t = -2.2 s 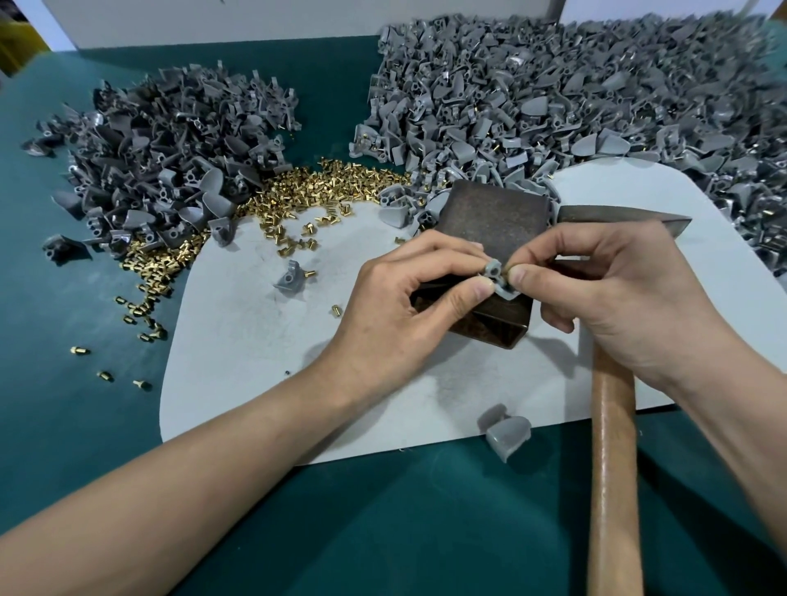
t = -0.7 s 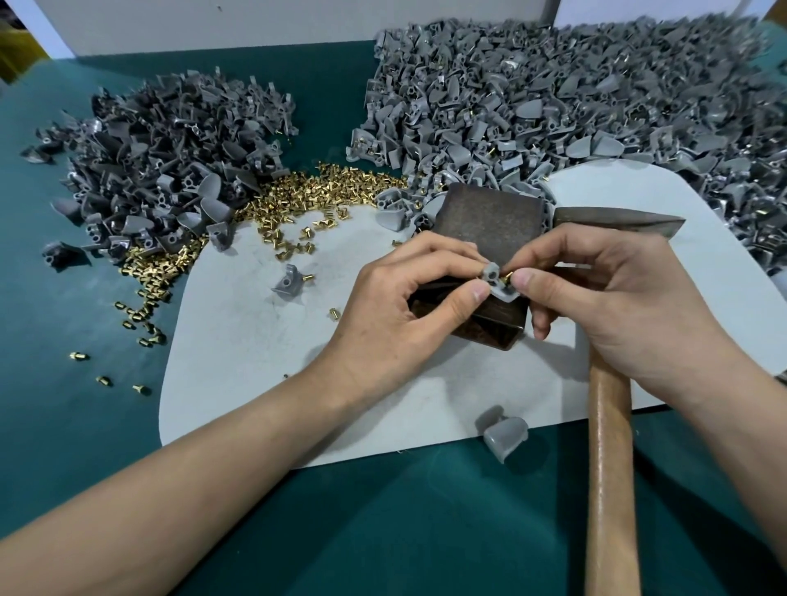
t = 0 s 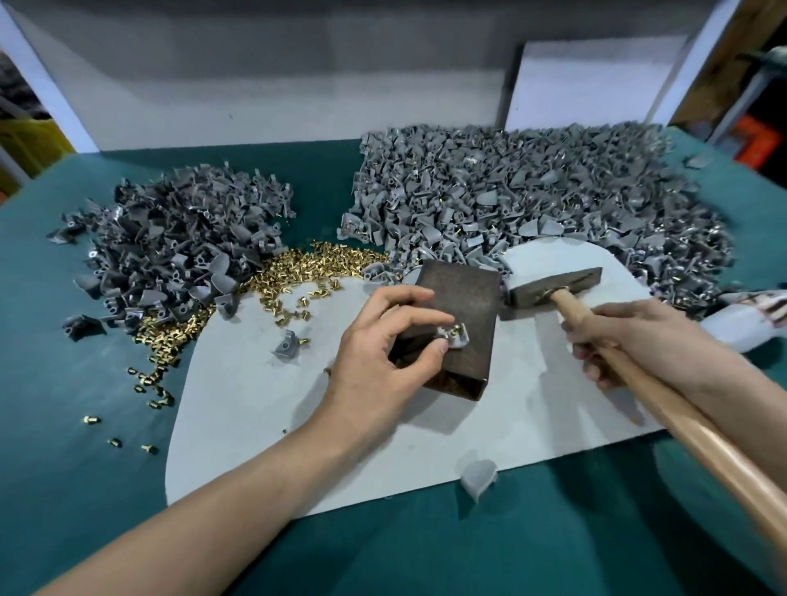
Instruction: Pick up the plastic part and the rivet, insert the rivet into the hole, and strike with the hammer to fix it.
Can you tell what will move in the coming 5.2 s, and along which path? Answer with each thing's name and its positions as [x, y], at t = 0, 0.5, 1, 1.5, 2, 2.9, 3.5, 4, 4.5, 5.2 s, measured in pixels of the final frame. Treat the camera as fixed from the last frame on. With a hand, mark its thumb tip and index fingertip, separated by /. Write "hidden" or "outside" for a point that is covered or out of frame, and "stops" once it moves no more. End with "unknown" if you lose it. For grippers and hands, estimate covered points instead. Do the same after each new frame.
wooden-handled hammer: [642, 383] [582, 363] [532, 373] [543, 361] [560, 342] [557, 346] [594, 392] [593, 396] [592, 397] [557, 325]
gray plastic part: [454, 335] [455, 335] [451, 341] [452, 338] [455, 335] [459, 337] [449, 287] [487, 319] [481, 319] [455, 333]
brass rivet: [454, 332] [454, 331] [454, 331] [454, 332] [454, 333] [458, 334] [447, 279] [482, 308] [476, 308] [454, 331]
left hand: [444, 341]/[454, 324] [445, 337]/[439, 334] [438, 338]/[437, 337] [441, 339]/[437, 340] [441, 336]/[440, 339] [444, 336]/[440, 339] [446, 289]/[445, 295] [476, 321]/[480, 324] [470, 318]/[471, 324] [442, 337]/[438, 337]
right hand: [562, 337]/[568, 347] [524, 343]/[492, 298] [481, 354]/[458, 287] [498, 341]/[471, 275] [507, 338]/[480, 267] [514, 349]/[479, 272] [548, 299]/[531, 286] [543, 303]/[533, 285] [545, 307]/[534, 301] [519, 332]/[488, 236]

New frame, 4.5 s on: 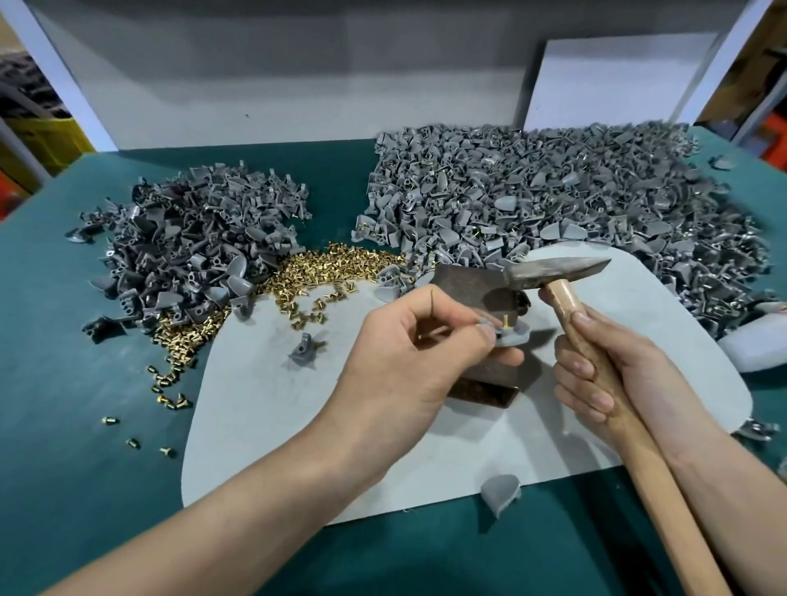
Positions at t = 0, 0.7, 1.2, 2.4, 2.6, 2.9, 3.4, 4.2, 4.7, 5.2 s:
wooden-handled hammer: [621, 414] [596, 346] [568, 366] [616, 394] [601, 377] [585, 380] [578, 407] stops
gray plastic part: [510, 333] [476, 343] [471, 342] [431, 306] [497, 180] hidden hidden hidden hidden hidden
brass rivet: [505, 322] [475, 341] hidden hidden hidden hidden hidden hidden hidden hidden
left hand: [497, 331]/[501, 339] [462, 347]/[459, 347] [457, 347]/[454, 350] [417, 300]/[424, 301] [490, 178]/[495, 165] [369, 208]/[342, 166] [269, 215]/[273, 226] [461, 332]/[489, 306] [463, 347]/[488, 292] [316, 267]/[320, 264]
right hand: [571, 319]/[559, 312] [554, 351]/[521, 248] [525, 349]/[493, 280] [583, 314]/[609, 281] [567, 323]/[612, 270] [550, 335]/[576, 280] [550, 341]/[563, 291] stops

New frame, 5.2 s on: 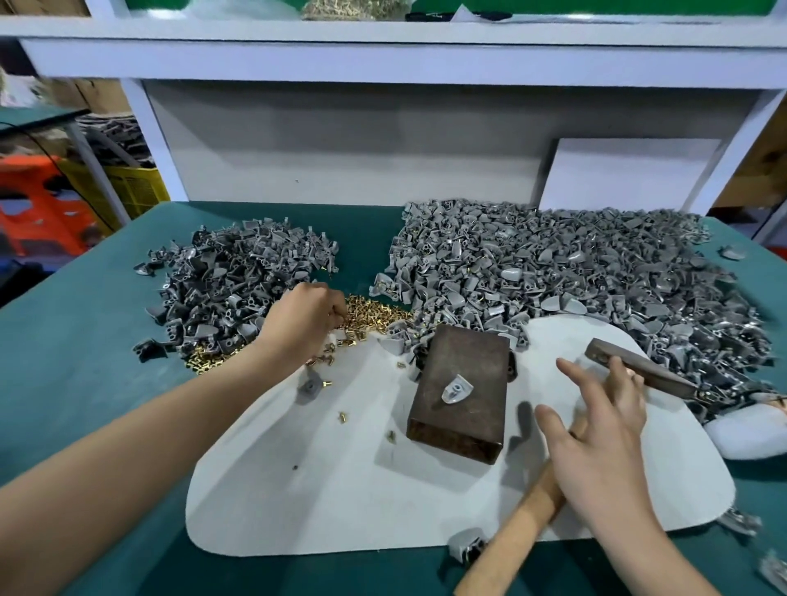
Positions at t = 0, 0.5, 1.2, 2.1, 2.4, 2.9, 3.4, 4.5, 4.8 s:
brass rivet: hidden hidden [497, 366] [461, 392] [455, 393] [462, 392] stops
left hand: [335, 314]/[338, 311] [482, 353]/[489, 361] [458, 369]/[450, 329] [454, 387]/[459, 385] [453, 381]/[452, 370] [458, 392]/[459, 375] [458, 389]/[459, 379] [460, 398]/[462, 387] [461, 394]/[460, 380]
right hand: [540, 405]/[554, 358] [480, 356]/[482, 339] [496, 365]/[499, 367] [462, 390]/[457, 392] [458, 391]/[457, 393] [461, 390]/[463, 396] [461, 391]/[461, 399] [460, 395]/[460, 402] [463, 398]/[463, 398]

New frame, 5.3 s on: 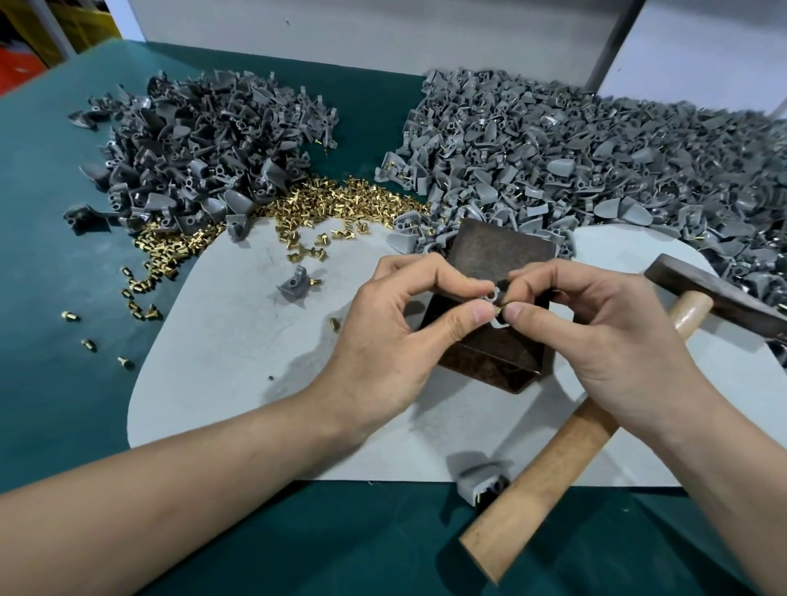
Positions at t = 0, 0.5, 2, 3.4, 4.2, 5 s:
wooden-handled hammer: [595, 420] [595, 420] [595, 420] [595, 420] [595, 420] [632, 409]
brass rivet: [498, 311] [495, 308] [499, 314] [499, 313] [500, 308] [483, 300]
left hand: [498, 309]/[502, 293] [496, 306]/[497, 291] [503, 317]/[504, 297] [500, 319]/[502, 301] [500, 310]/[494, 288] [475, 301]/[482, 287]
right hand: [496, 313]/[503, 316] [493, 312]/[499, 312] [492, 317]/[497, 317] [494, 316]/[494, 320] [499, 311]/[486, 310] [630, 342]/[651, 385]

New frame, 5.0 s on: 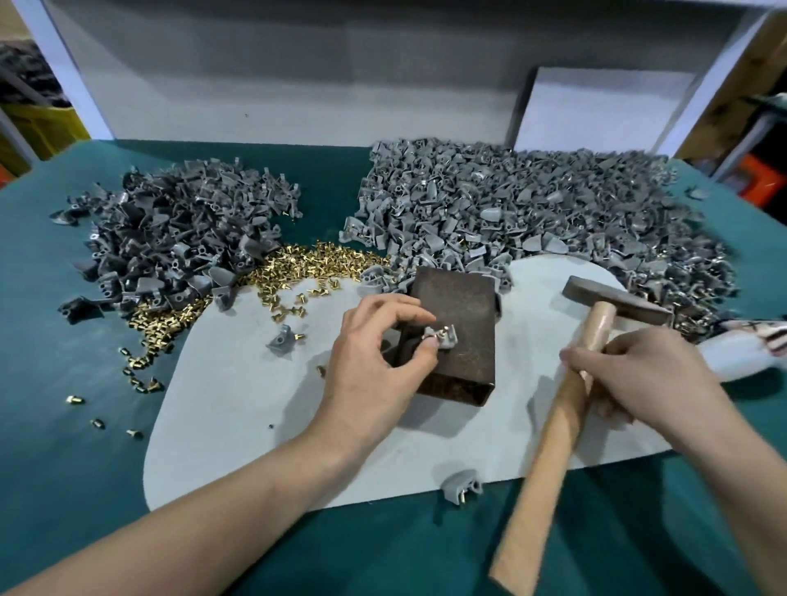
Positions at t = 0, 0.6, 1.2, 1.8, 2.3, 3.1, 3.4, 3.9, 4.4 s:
wooden-handled hammer: [569, 403] [577, 379] [560, 341] [555, 331] [559, 325] [549, 325] [533, 350] [534, 338] [562, 333]
left hand: [436, 334]/[440, 323] [433, 338]/[430, 336] [431, 337]/[431, 334] [432, 338]/[433, 335] [435, 337]/[434, 338] stops
right hand: [564, 350]/[587, 383] [532, 386]/[504, 337] [522, 331]/[510, 336] [510, 328]/[521, 343] [497, 315]/[512, 335] [487, 315]/[501, 335] [499, 331]/[494, 335] [495, 327]/[486, 324] [515, 324]/[516, 331]

